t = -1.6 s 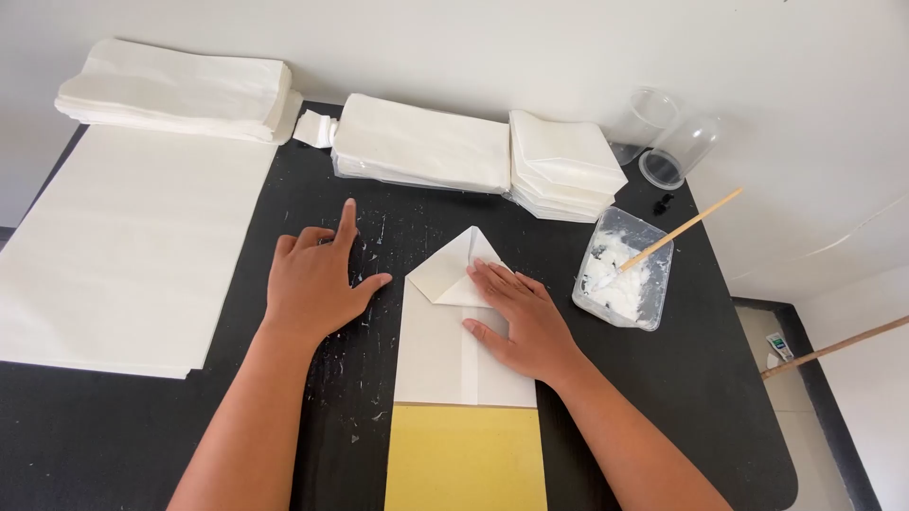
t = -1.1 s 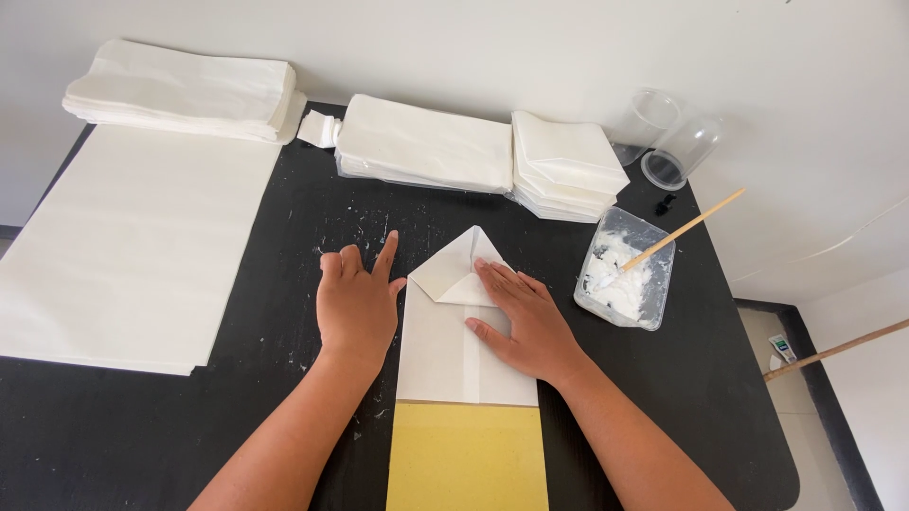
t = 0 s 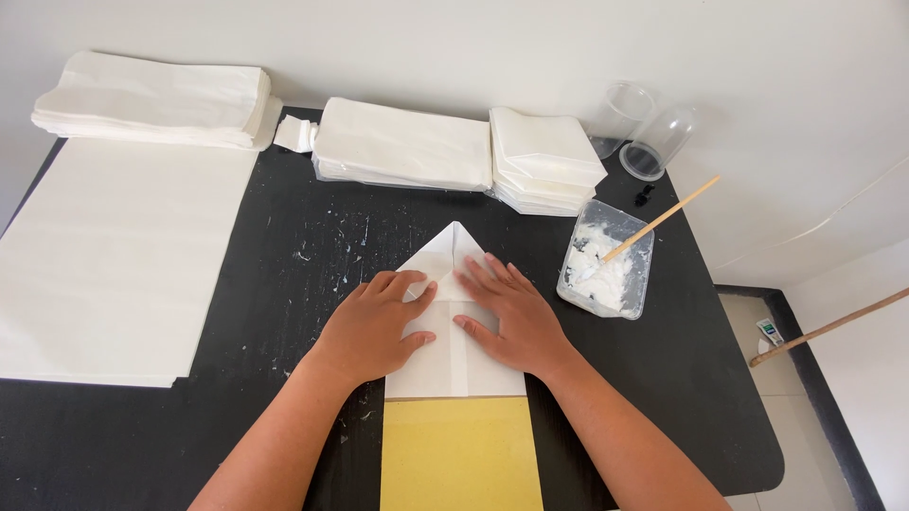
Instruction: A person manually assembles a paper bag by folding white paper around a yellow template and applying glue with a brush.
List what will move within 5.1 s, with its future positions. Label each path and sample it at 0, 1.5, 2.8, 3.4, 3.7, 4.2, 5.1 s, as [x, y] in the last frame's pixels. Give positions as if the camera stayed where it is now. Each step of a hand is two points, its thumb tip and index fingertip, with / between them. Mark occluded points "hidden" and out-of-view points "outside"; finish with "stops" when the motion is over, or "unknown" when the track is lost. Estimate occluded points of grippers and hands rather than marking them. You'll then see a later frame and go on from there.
left hand: [430, 333]/[432, 298] [439, 329]/[438, 295] [423, 315]/[426, 303] [408, 315]/[415, 313] [408, 317]/[416, 313] [405, 318]/[414, 312] [407, 319]/[417, 299]
right hand: [457, 320]/[456, 276] [462, 314]/[479, 267] [464, 310]/[462, 269] [463, 311]/[460, 277] [459, 313]/[441, 282] [471, 319]/[481, 282] [458, 312]/[459, 275]

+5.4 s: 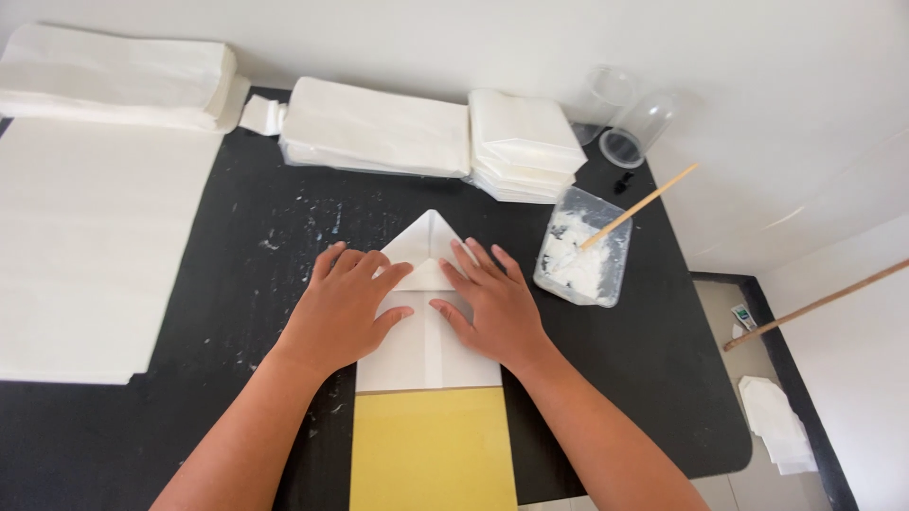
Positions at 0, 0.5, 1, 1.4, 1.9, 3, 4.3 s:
wooden glue brush: [632, 212] [632, 212] [645, 208] [725, 193] [719, 190] [728, 187] [744, 190]
left hand: [402, 310]/[405, 276] [450, 324]/[438, 271] [425, 302]/[405, 255] [438, 316]/[430, 269] [439, 316]/[430, 273] [437, 327]/[434, 275] [407, 294]/[398, 268]
right hand: [433, 302]/[440, 266] [681, 226]/[688, 203] [633, 221]/[642, 195] [661, 216]/[706, 187] [656, 219]/[690, 189] [661, 218]/[698, 187] [673, 219]/[725, 190]

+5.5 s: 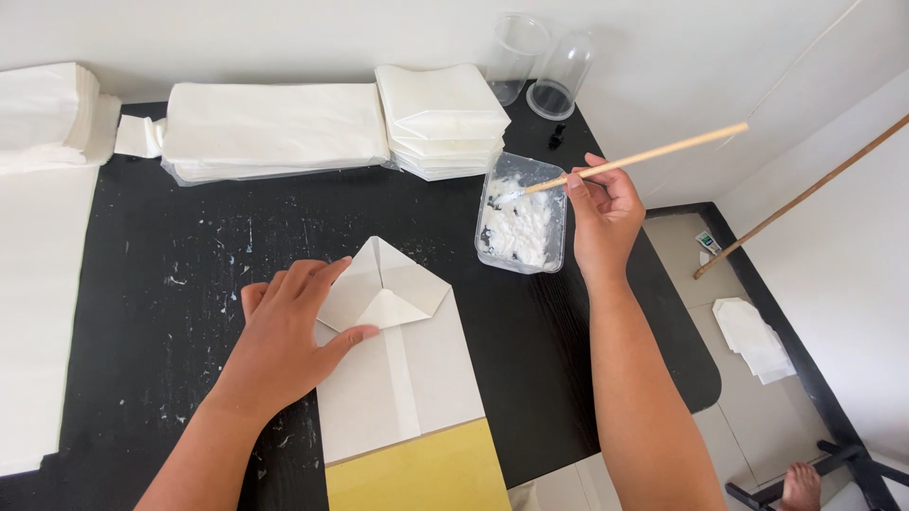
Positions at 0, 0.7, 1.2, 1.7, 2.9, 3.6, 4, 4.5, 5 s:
wooden glue brush: [625, 162] [630, 165] [648, 166] [570, 196] [469, 244] [484, 235] [490, 232] [487, 220] [464, 221]
left hand: [367, 331]/[349, 264] [366, 323]/[364, 281] [369, 338]/[366, 293] [440, 359]/[411, 292] [450, 363]/[409, 290] stops
right hand: [570, 177]/[586, 156] [573, 180]/[586, 165] [602, 167]/[614, 165] [523, 204]/[538, 198] [408, 263]/[422, 252] [424, 249]/[437, 242] [427, 242]/[442, 237] [430, 234]/[446, 226] [411, 237]/[426, 235]

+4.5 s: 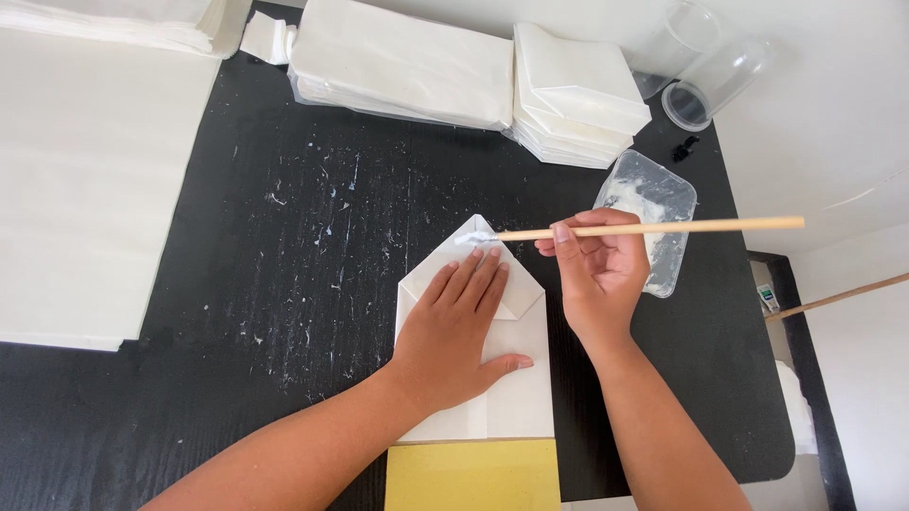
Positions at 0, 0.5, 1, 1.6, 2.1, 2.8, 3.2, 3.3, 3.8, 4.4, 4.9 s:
wooden glue brush: [631, 229] [602, 223] [613, 219] [629, 224] [628, 247] [620, 242] [627, 236] [622, 232] [621, 226] [641, 224] [639, 227]
right hand: [559, 226]/[578, 222] [537, 224]/[552, 226] [542, 220]/[558, 220] [565, 217]/[579, 217] [549, 234]/[570, 228] [548, 236]/[570, 229] [561, 227]/[580, 228] [560, 225]/[577, 227] [560, 218]/[576, 224] [576, 210]/[592, 216] [594, 220]/[615, 215]

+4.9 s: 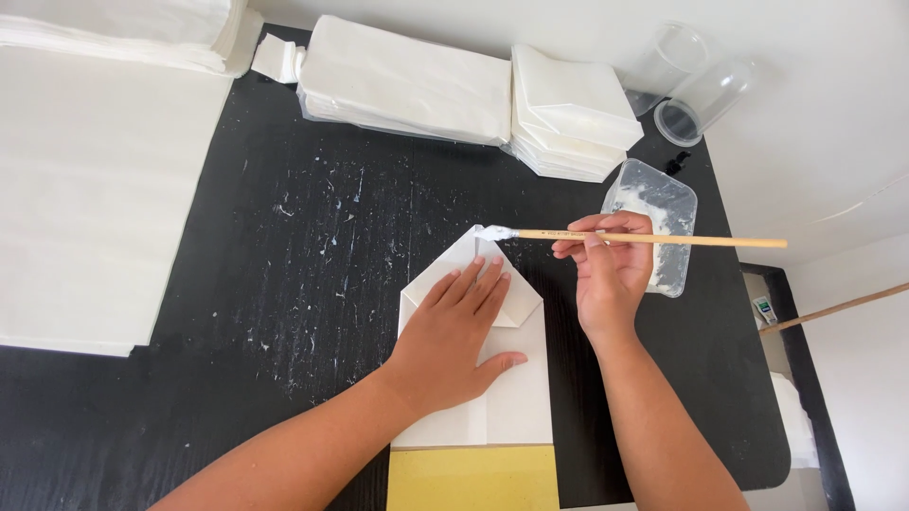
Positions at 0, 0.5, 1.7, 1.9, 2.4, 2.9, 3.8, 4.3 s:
white paper bag around yellow template: [474, 352] [474, 351] [472, 355] [472, 354] [463, 376] stops
left hand: [527, 360]/[505, 280] [486, 292]/[460, 230] [482, 300]/[478, 221] [482, 299]/[479, 221] [481, 324]/[485, 231] [479, 329]/[488, 238] stops

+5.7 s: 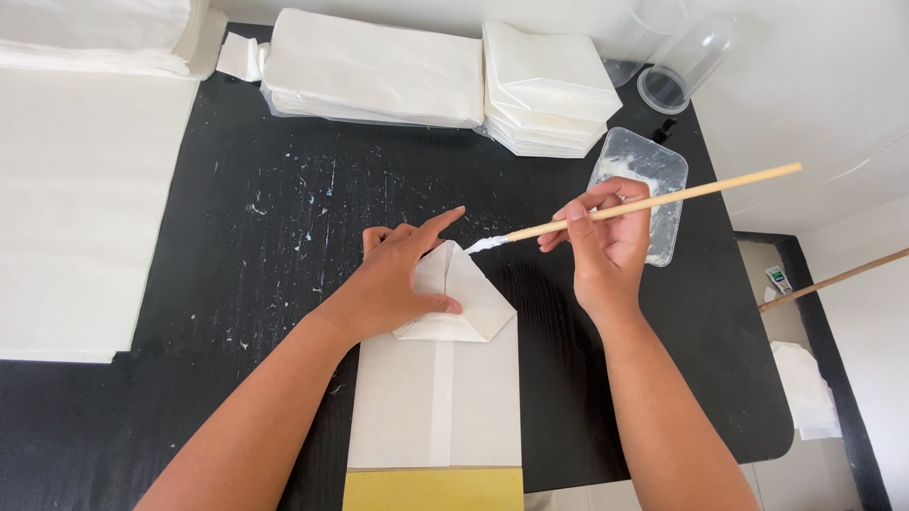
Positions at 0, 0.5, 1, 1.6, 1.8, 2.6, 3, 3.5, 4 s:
wooden glue brush: [633, 207] [640, 209] [658, 214] [636, 213] [631, 211] [634, 217] [634, 220] [632, 218] [775, 187]
right hand: [574, 205]/[595, 193] [577, 209]/[597, 195] [582, 218]/[605, 201] [574, 221]/[596, 193] [565, 227]/[584, 198] [561, 228]/[577, 208] [560, 227]/[580, 206] [560, 228]/[575, 208] [757, 175]/[775, 154]

